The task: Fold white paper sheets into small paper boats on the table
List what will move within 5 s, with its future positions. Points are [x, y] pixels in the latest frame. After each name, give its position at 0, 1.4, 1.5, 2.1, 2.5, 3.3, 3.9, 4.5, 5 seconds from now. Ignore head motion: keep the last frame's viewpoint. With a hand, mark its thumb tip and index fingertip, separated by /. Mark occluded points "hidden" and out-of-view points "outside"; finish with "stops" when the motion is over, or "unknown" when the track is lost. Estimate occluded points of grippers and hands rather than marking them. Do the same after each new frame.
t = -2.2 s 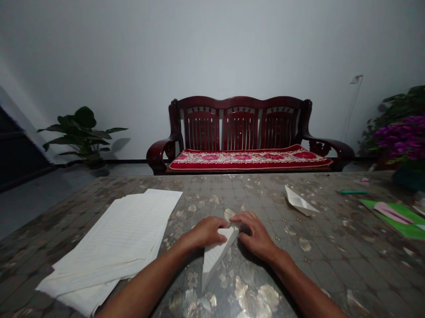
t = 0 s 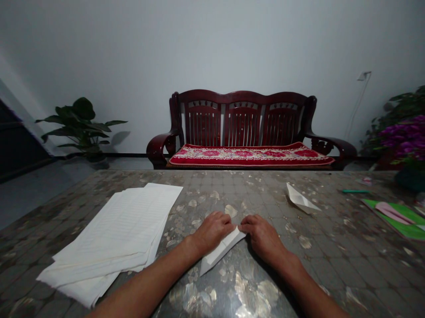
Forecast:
folded white paper: [221, 251] [220, 243] [220, 242] [219, 250] [222, 253] [225, 222] [219, 216] [220, 214] [224, 216]
left hand: [232, 231]/[233, 231] [222, 220]/[227, 222] [227, 220]/[227, 222] [230, 244]/[228, 222] [229, 237]/[225, 229] [225, 202]/[219, 208] [216, 200]/[211, 205] [217, 199]/[215, 207] [220, 203]/[220, 209]
right hand: [250, 231]/[237, 234] [243, 224]/[243, 224] [243, 224]/[243, 224] [242, 224]/[243, 225] [238, 229]/[236, 215] [236, 220]/[237, 207] [236, 229]/[234, 214] [240, 223]/[233, 212] [242, 223]/[235, 215]

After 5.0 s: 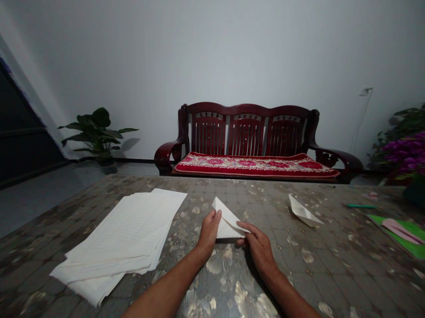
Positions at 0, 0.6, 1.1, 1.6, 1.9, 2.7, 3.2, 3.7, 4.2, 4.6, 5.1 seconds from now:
left hand: [223, 210]/[222, 217] [222, 210]/[222, 214] [232, 233]/[239, 227] [231, 240]/[236, 239] [231, 245]/[233, 244] [230, 241]/[232, 245] [232, 242]/[234, 244] [230, 241]/[235, 240] [222, 240]/[235, 229] [222, 228]/[228, 225] [231, 232]/[232, 230]
right hand: [244, 231]/[237, 224] [239, 234]/[237, 220] [248, 234]/[243, 219] [240, 245]/[237, 242] [240, 248]/[241, 247] [241, 242]/[244, 247] [243, 245]/[243, 247] [249, 250]/[242, 251] [242, 248]/[238, 239] [242, 241]/[237, 233] [241, 240]/[236, 230]

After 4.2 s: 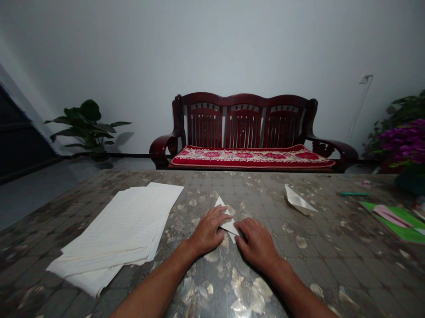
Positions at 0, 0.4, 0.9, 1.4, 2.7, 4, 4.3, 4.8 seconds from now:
folded white paper: [225, 220] [223, 215] [220, 214] stops
left hand: [218, 231]/[232, 220] [218, 219]/[224, 216] [227, 223]/[229, 221] [227, 227]/[232, 222] [224, 227]/[231, 222] [232, 224]/[232, 225] [232, 226]/[234, 228] [230, 230]/[237, 226]
right hand: [238, 237]/[234, 229] [238, 231]/[233, 223] [237, 229]/[233, 220] [241, 221]/[238, 211] [239, 225]/[227, 220] [240, 223]/[240, 226] [241, 224]/[239, 220] [245, 222]/[242, 211]

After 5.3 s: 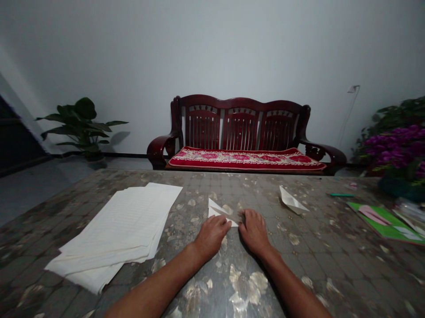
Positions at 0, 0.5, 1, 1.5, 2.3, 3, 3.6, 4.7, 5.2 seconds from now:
folded white paper: [217, 213] [218, 212] [217, 214] [216, 214] [224, 211] [218, 251] [218, 254] [218, 253] [222, 247]
left hand: [225, 231]/[231, 226] [223, 228]/[228, 221] [226, 228]/[229, 227] [227, 229]/[227, 228] [221, 208]/[224, 209] [225, 227]/[226, 226] [225, 229]/[226, 229] [226, 230]/[229, 230] [225, 229]/[224, 224]
right hand: [244, 223]/[240, 216] [241, 225]/[238, 227] [238, 226]/[237, 228] [235, 227]/[234, 229] [231, 225]/[231, 211] [235, 223]/[231, 220] [234, 224]/[231, 226] [235, 225]/[232, 228] [238, 219]/[237, 224]

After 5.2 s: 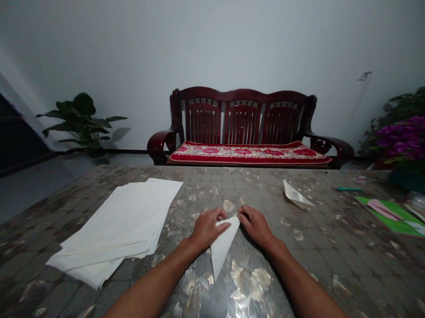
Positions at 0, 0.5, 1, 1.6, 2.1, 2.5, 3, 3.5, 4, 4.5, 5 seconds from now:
folded white paper: [223, 242] [224, 240] [222, 210] [221, 218] [220, 215] [222, 213] [235, 216] [226, 234] [227, 239] [227, 241] [225, 236]
left hand: [226, 224]/[226, 219] [222, 227]/[226, 219] [220, 205]/[221, 207] [222, 216]/[221, 220] [218, 218]/[223, 218] [222, 217]/[229, 212] [229, 210]/[231, 213] [226, 223]/[229, 223] [230, 221]/[235, 215] [233, 223]/[235, 222] [233, 222]/[239, 221]
right hand: [240, 214]/[238, 219] [241, 212]/[239, 211] [243, 212]/[239, 206] [238, 224]/[231, 222] [237, 226]/[235, 225] [241, 222]/[240, 221] [239, 209]/[239, 200] [246, 215]/[240, 212] [246, 216]/[240, 216] [244, 220]/[237, 222] [253, 220]/[246, 214]

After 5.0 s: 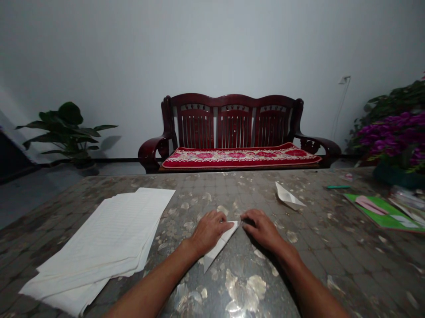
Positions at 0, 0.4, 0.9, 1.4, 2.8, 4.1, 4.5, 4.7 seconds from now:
folded white paper: [219, 245] [220, 242] [217, 242] [217, 246] [217, 247] [218, 221] stops
left hand: [227, 229]/[233, 228] [226, 228]/[228, 230] [229, 223]/[226, 219] [227, 237]/[224, 223] [228, 223]/[225, 226] [203, 224]/[203, 222] [199, 223]/[198, 219] [200, 225]/[200, 215]
right hand: [247, 225]/[240, 219] [237, 222]/[237, 220] [237, 222]/[236, 218] [236, 223]/[235, 222] [236, 220]/[238, 221] [240, 222]/[241, 226] stops

